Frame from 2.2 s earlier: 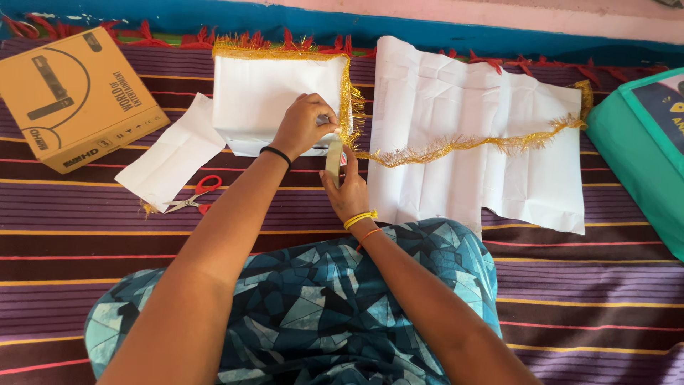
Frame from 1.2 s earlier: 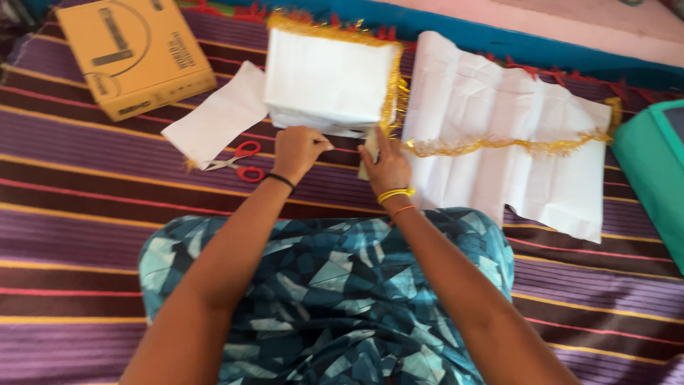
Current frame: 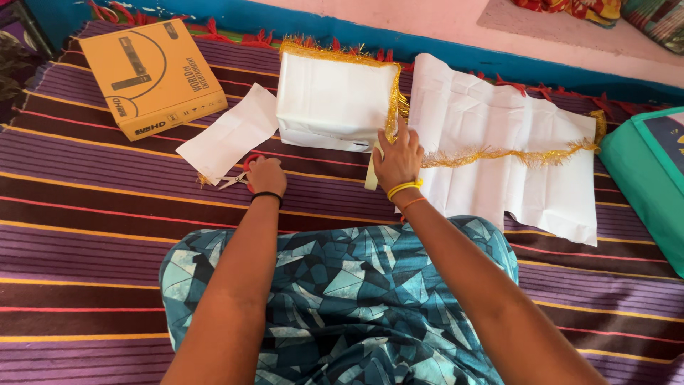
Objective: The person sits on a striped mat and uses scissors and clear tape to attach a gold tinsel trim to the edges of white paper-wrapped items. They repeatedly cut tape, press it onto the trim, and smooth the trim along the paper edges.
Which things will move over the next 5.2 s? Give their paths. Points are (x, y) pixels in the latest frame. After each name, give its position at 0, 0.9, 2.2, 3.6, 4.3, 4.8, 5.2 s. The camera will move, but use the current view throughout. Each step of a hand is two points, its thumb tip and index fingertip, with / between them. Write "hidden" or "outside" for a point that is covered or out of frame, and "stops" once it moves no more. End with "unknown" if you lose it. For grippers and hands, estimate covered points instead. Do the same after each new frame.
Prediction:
red-handled scissors: (244, 174) (290, 178) (380, 141) (399, 151) (417, 158) stops
left hand: (278, 166)/(279, 163) (298, 169)/(288, 160) (387, 119)/(373, 115) (375, 130)/(384, 119) (378, 157)/(392, 113) (375, 162)/(391, 128) (376, 163)/(393, 130)
right hand: (375, 151)/(380, 132) (371, 147)/(381, 133) (385, 130)/(389, 114) (407, 159)/(404, 148) (419, 163)/(416, 170) stops

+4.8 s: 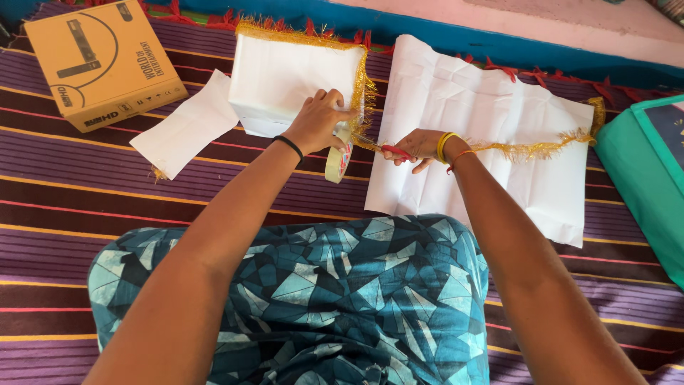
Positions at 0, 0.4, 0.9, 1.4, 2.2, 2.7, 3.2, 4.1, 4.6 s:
red-handled scissors: (385, 150) (385, 148) (377, 146) (374, 146) (365, 152) (358, 151) (289, 194) (296, 196) (296, 196)
roll of clear tape: (339, 158) (340, 158) (340, 157) (338, 158) (335, 167) (330, 183) (316, 219) (323, 213) (323, 213)
left hand: (341, 153)/(358, 116) (342, 154)/(360, 117) (342, 155)/(359, 117) (341, 156)/(359, 115) (317, 131)/(358, 114) (307, 117)/(356, 112) (323, 123)/(356, 114) (342, 121)/(354, 108) (346, 114)/(358, 106)
right hand: (387, 153)/(389, 160) (394, 153)/(387, 156) (382, 152)/(376, 153) (375, 152)/(378, 155) (375, 174)/(372, 145) (370, 170)/(371, 143) (296, 198)/(294, 181) (352, 114)/(359, 101) (352, 115)/(370, 97)

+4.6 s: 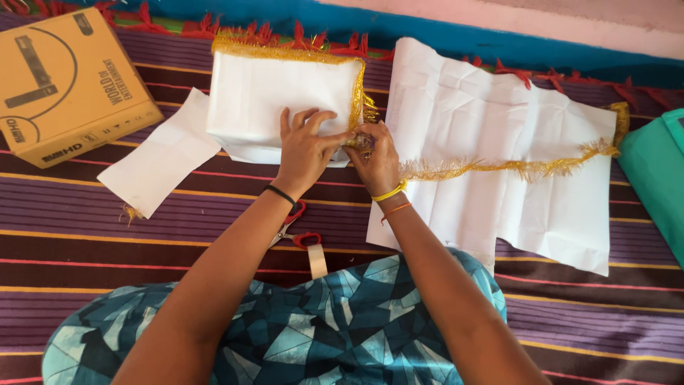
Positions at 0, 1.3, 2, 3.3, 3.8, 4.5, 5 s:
roll of clear tape: (317, 261) (317, 261) (317, 261) (267, 191) (247, 181) (258, 171) (238, 183)
left hand: (338, 145)/(352, 137) (331, 153)/(341, 112) (334, 155)/(341, 110) (266, 173)/(282, 182) (261, 173)/(274, 161) (274, 201)/(284, 179) (234, 156)/(257, 158)
right hand: (345, 145)/(365, 128) (345, 151)/(359, 132) (339, 153)/(349, 125) (288, 211)/(305, 157) (274, 209)/(283, 149) (293, 150)/(288, 149) (271, 216)/(264, 189)

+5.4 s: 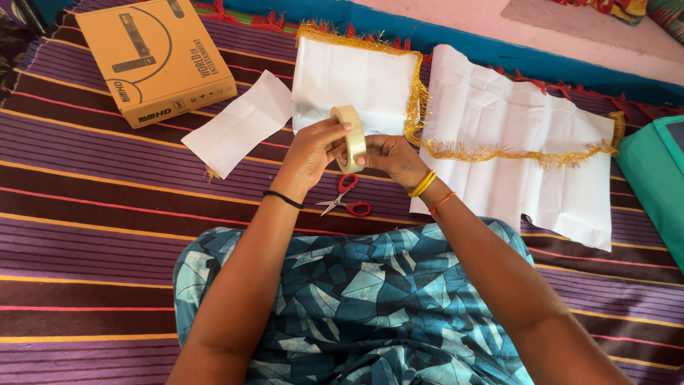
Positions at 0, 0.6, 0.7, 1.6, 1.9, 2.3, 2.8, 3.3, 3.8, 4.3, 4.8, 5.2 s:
roll of clear tape: (347, 139) (345, 136) (346, 139) (355, 141) (350, 139) (350, 143) (348, 141) (370, 135) (445, 176) (586, 225) (660, 232) (567, 148)
left hand: (345, 127)/(350, 122) (338, 119)/(343, 118) (341, 118)/(347, 121) (360, 137)/(364, 136) (346, 123)/(352, 130) (347, 129)/(352, 132) (344, 128)/(348, 127) (382, 153)/(376, 140) (428, 159)/(428, 155) (536, 191)/(534, 169) (586, 184)/(583, 157) (517, 142)/(524, 110)
right hand: (359, 161)/(350, 148) (359, 162)/(348, 141) (361, 152)/(349, 139) (375, 131)/(360, 131) (359, 158)/(351, 145) (360, 154)/(354, 145) (366, 146)/(355, 141) (392, 124)/(376, 129) (449, 148)/(426, 139) (545, 206)/(527, 158) (584, 230)/(582, 145) (521, 176)/(519, 97)

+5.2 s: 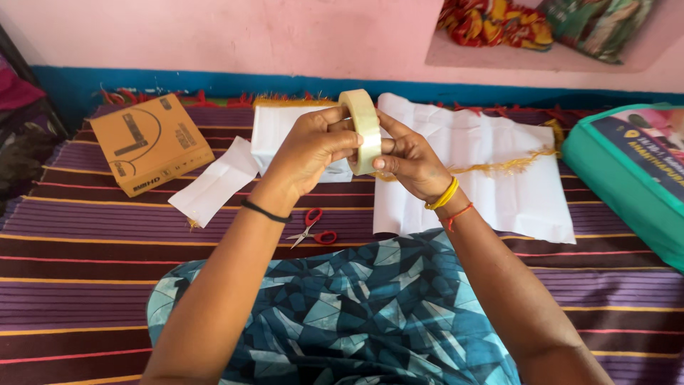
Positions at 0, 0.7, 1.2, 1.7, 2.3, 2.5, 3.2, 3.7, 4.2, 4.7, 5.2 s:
roll of clear tape: (360, 132) (305, 133) (299, 135) (297, 130) (294, 131) (294, 131) (291, 127) (287, 132) (284, 138) (296, 145) (298, 137)
left hand: (356, 139)/(367, 117) (307, 136)/(312, 123) (299, 141)/(303, 123) (296, 144)/(298, 115) (293, 142)/(294, 112) (292, 143)/(295, 114) (296, 144)/(287, 108) (296, 143)/(291, 117) (296, 150)/(297, 126) (284, 144)/(288, 115) (289, 148)/(296, 120)
right hand: (375, 164)/(368, 110) (321, 161)/(315, 120) (313, 164)/(307, 123) (312, 162)/(305, 117) (310, 161)/(304, 118) (310, 162)/(303, 118) (304, 159)/(299, 116) (305, 145)/(286, 106) (310, 136)/(294, 123) (315, 136)/(306, 115) (313, 131)/(306, 116)

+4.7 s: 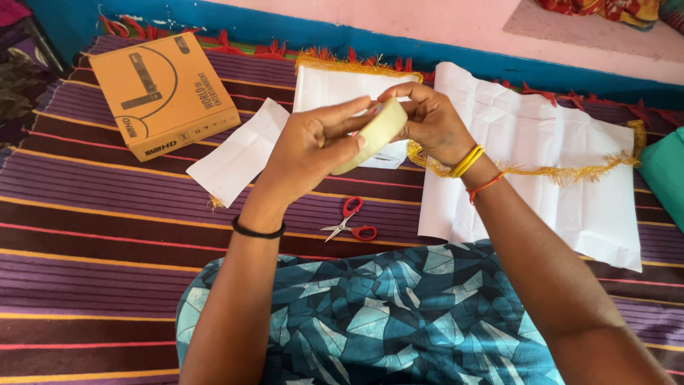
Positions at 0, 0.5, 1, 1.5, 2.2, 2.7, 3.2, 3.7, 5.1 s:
roll of clear tape: (369, 137) (373, 128) (378, 132) (373, 124) (385, 119) (386, 118) (368, 117) (369, 126) (374, 109)
left hand: (361, 140)/(369, 99) (369, 147)/(383, 109) (370, 149)/(386, 109) (370, 137)/(382, 99) (391, 145)/(397, 105) (391, 143)/(396, 109) (366, 139)/(379, 106) (362, 146)/(383, 101) (377, 131)/(380, 82)
right hand: (389, 125)/(381, 96) (389, 120)/(382, 98) (382, 125)/(366, 105) (376, 126)/(362, 117) (392, 116)/(374, 86) (382, 127)/(377, 84) (365, 124)/(358, 87) (371, 106)/(361, 80) (372, 93)/(374, 65)

